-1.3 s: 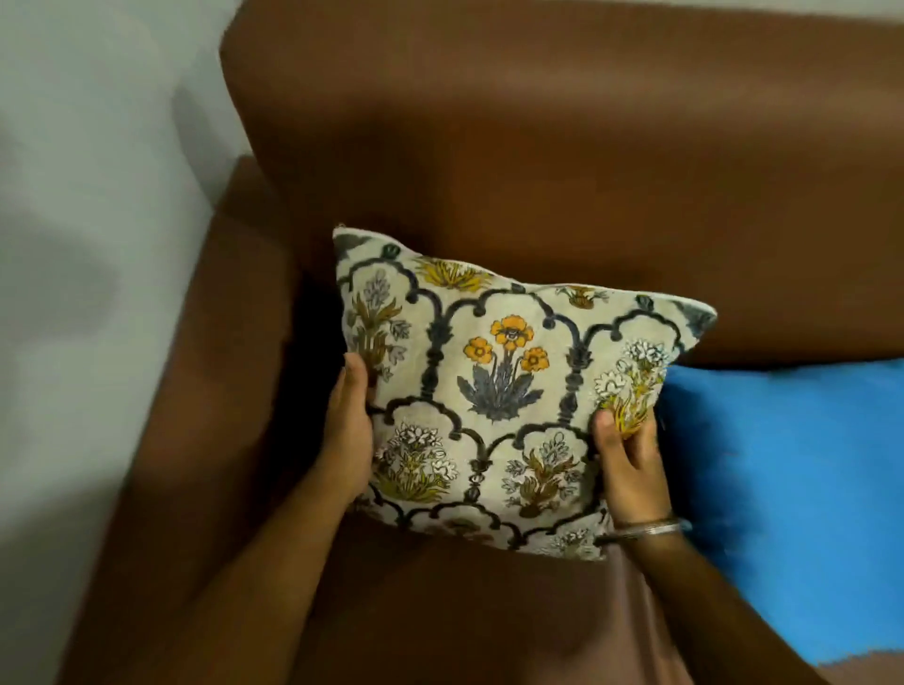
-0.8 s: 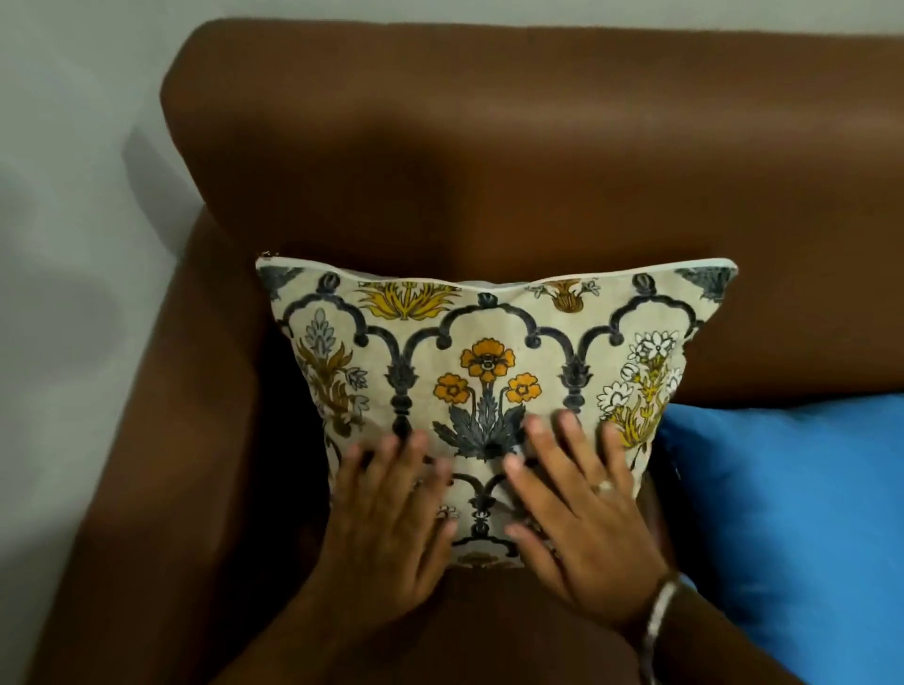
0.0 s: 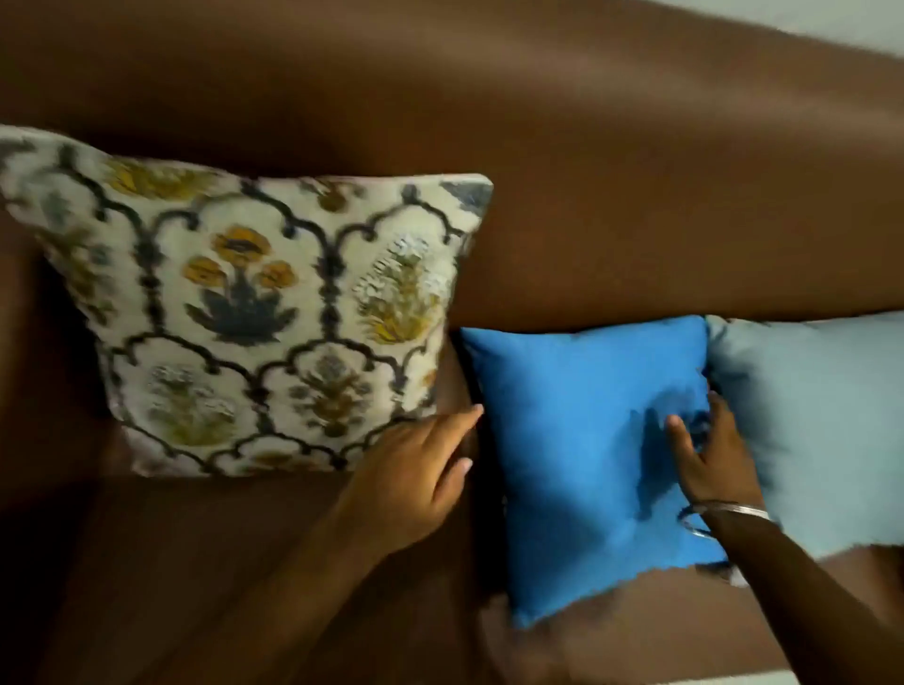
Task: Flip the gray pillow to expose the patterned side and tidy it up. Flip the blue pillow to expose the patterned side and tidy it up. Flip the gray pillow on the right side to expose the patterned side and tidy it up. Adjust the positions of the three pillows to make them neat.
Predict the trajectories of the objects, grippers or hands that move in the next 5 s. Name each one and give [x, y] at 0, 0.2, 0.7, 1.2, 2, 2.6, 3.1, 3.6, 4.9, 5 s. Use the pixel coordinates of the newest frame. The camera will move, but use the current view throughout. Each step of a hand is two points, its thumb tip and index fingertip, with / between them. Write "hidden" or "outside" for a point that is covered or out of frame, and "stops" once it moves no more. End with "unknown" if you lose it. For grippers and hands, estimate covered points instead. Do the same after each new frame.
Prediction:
blue pillow with fan pattern: [596, 459] [602, 452] [670, 351] [608, 337] [603, 336] [614, 344] stops
cream floral pillow with gray back: [826, 431] [826, 431] [826, 431] [826, 431] [826, 431] [846, 393] [862, 363] [854, 370] [886, 333] [886, 333]
left hand: [467, 458]/[474, 400] [533, 453]/[493, 415] [520, 377]/[539, 391] [547, 371]/[495, 340] [617, 295]/[570, 241] unknown
right hand: [656, 410]/[693, 400] [695, 427]/[701, 427] [890, 381]/[778, 372] [726, 363]/[744, 331] [802, 312]/[822, 252] unknown

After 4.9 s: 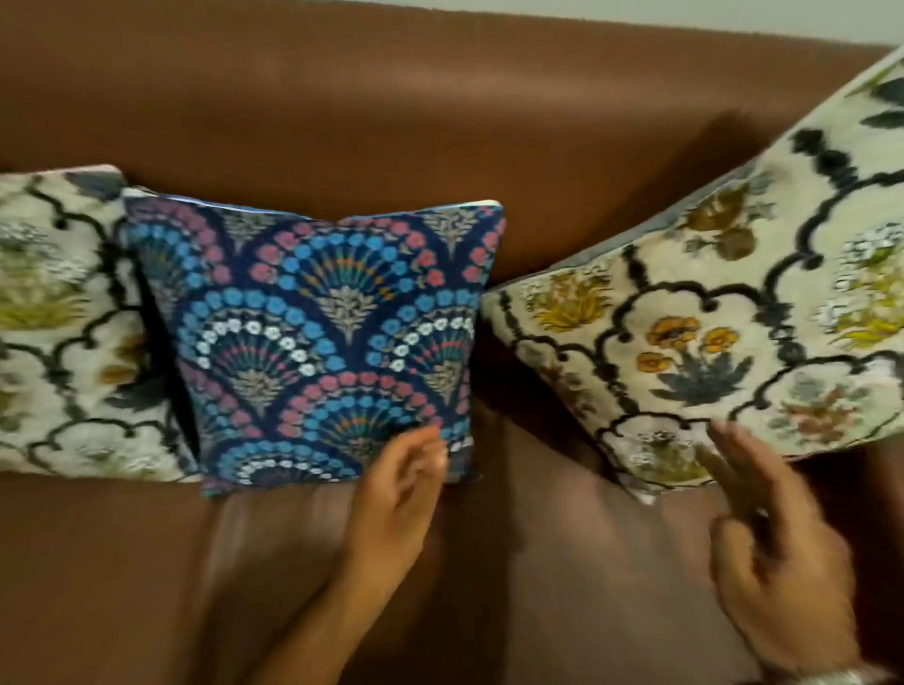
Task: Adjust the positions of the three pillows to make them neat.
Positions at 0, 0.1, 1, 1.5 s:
blue pillow with fan pattern: [328, 346] [328, 346] [283, 297] [204, 308]
left hand: [442, 452]/[441, 439] [285, 423]/[284, 402] [197, 388]/[244, 387] outside
right hand: [725, 508]/[714, 423] [586, 490]/[559, 415] [319, 315]/[405, 258] [42, 330]/[123, 299]

